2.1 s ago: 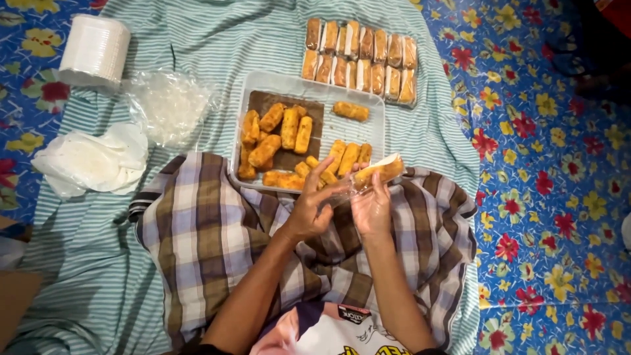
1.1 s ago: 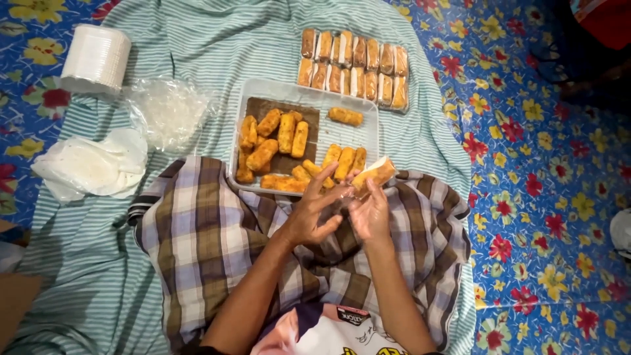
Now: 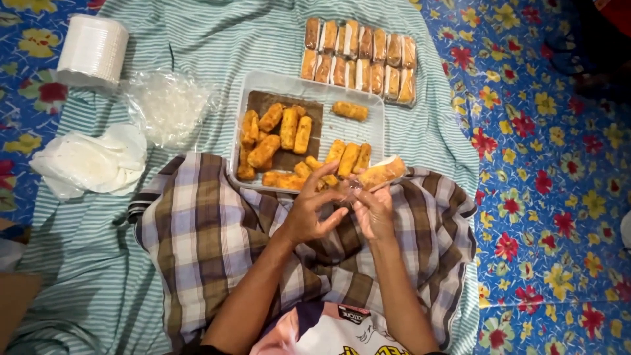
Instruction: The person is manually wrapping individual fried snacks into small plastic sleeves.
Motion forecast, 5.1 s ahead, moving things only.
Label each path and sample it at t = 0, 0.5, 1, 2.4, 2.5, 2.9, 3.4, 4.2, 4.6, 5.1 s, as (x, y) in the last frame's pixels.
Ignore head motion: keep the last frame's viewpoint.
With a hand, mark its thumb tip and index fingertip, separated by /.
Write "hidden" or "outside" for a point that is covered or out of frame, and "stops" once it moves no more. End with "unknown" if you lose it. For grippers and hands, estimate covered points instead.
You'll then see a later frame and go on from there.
fried snack with white liner in clear plastic sleeve: (381, 175) (371, 175) (369, 180) (372, 171) (376, 171) (381, 174) (395, 175) (392, 172) (376, 175) (388, 177)
left hand: (348, 211)/(346, 196) (339, 195)/(341, 183) (338, 199)/(338, 194) (350, 202)/(348, 200) (347, 205)/(340, 204) (345, 199)/(343, 193) (343, 202)/(338, 195) (340, 201)/(337, 199) (349, 203)/(345, 199) (348, 209)/(345, 202)
right hand: (352, 190)/(370, 165) (343, 196)/(366, 170) (340, 201)/(364, 175) (344, 184)/(363, 165) (350, 184)/(369, 166) (356, 188)/(369, 168) (368, 185)/(384, 168) (366, 183)/(383, 166) (350, 193)/(367, 173) (362, 192)/(378, 175)

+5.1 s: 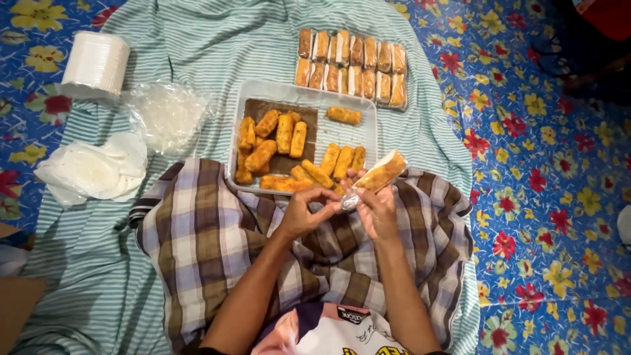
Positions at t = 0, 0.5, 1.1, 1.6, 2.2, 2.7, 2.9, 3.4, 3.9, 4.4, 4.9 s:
fried snack with white liner in clear plastic sleeve: (381, 174) (371, 175) (376, 171) (362, 175) (354, 183) (345, 190) (340, 195) (340, 201) (342, 214) (339, 227) (337, 230)
left hand: (342, 205)/(340, 199) (343, 203)/(342, 204) (345, 201)/(342, 189) (343, 206)/(342, 197) (336, 202)/(331, 203) (333, 195)/(327, 203) (332, 196)/(325, 203) (329, 185)/(327, 180) (339, 202)/(335, 187) (340, 208)/(337, 197) (339, 208)/(335, 192)
right hand: (356, 190)/(371, 173) (349, 192)/(364, 174) (351, 187)/(368, 168) (339, 195)/(358, 170) (351, 186)/(344, 182) (341, 198)/(336, 186) (336, 203)/(332, 187) (334, 209)/(332, 193) (334, 244)/(333, 210) (336, 257)/(329, 221) (333, 254)/(329, 215)

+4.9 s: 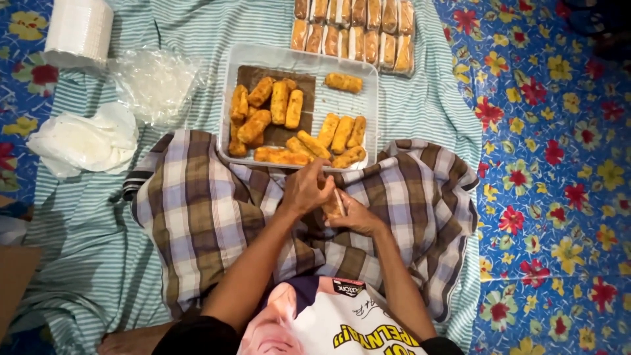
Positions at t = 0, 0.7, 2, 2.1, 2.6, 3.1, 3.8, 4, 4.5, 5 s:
fried snack with white liner in clear plastic sleeve: (332, 202) (331, 200) (330, 203) (330, 201) (331, 199) (337, 190) stops
left hand: (333, 180)/(329, 163) (327, 177)/(332, 167) (327, 177)/(327, 173) (325, 177)/(328, 172) (328, 177)/(328, 174) (321, 170)/(326, 161) stops
right hand: (328, 226)/(325, 187) (329, 227)/(323, 199) (332, 231)/(322, 205) (331, 229)/(323, 204) (331, 224)/(324, 202) (336, 214)/(331, 187) stops

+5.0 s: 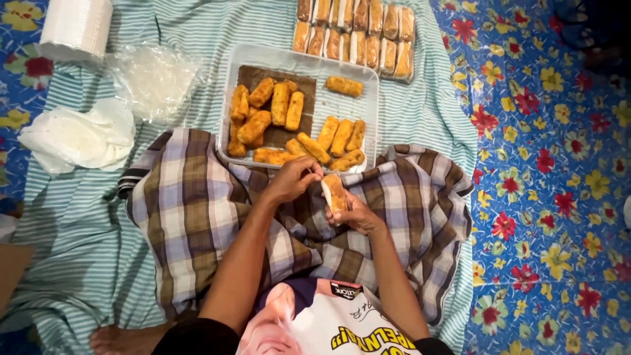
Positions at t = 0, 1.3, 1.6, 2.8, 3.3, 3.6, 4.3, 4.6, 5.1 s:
fried snack with white liner in clear plastic sleeve: (334, 195) (334, 195) (334, 195) (333, 196) (335, 194) (337, 194) (344, 184) (339, 168) (326, 168)
left hand: (322, 177)/(321, 174) (313, 178)/(331, 174) (311, 177)/(326, 175) (316, 180)/(328, 175) (318, 167)/(322, 167) (323, 175)/(326, 170) (316, 157)/(315, 155) (315, 155)/(314, 150) (318, 156)/(315, 147)
right hand: (333, 219)/(327, 192) (335, 219)/(327, 192) (336, 218)/(327, 191) (336, 218)/(327, 191) (339, 214)/(328, 189) (339, 212)/(329, 190) (350, 195)/(336, 177) (355, 166)/(334, 155) (355, 160)/(326, 152)

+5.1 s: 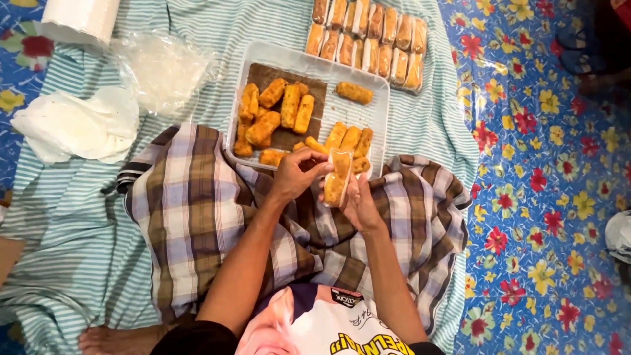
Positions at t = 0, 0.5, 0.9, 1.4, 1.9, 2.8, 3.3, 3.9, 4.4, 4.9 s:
fried snack with white liner in clear plastic sleeve: (337, 178) (346, 176) (339, 188) (336, 195) (338, 193) (337, 194) (337, 197) (331, 196) (326, 195) (335, 194)
left hand: (331, 166)/(328, 156) (340, 181)/(336, 159) (336, 174)/(330, 158) (335, 173)/(332, 159) (327, 162)/(331, 155) (319, 151)/(326, 157) (326, 165)/(330, 166) (334, 173)/(330, 170) (327, 171)/(323, 172) (328, 162)/(321, 153)
right hand: (367, 173)/(336, 161) (379, 170)/(346, 156) (368, 179)/(337, 166) (345, 189)/(333, 178) (351, 184)/(328, 186) (354, 188)/(329, 191) (357, 190)/(331, 190) (321, 215)/(329, 182) (320, 213)/(325, 188) (330, 205)/(331, 186)

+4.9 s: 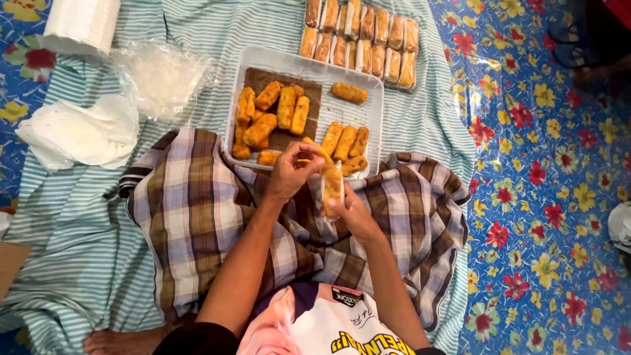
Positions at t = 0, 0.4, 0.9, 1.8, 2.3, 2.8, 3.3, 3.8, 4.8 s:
fried snack with white liner in clear plastic sleeve: (332, 191) (334, 193) (341, 185) (338, 191) (337, 193) (337, 192) (337, 190) (348, 180) (352, 176)
left hand: (324, 160)/(318, 152) (328, 164)/(324, 157) (337, 180)/(329, 158) (327, 162)/(327, 159) (322, 159)/(324, 156) (323, 159)/(325, 160) (325, 161)/(329, 157) (324, 163)/(323, 165) (349, 192)/(350, 183)
right hand: (328, 202)/(328, 184) (360, 186)/(328, 184) (367, 174)/(334, 175) (362, 180)/(329, 180) (366, 183)/(331, 181) (365, 181)/(329, 179) (365, 181)/(330, 180) (370, 175)/(343, 169) (384, 161)/(353, 149)

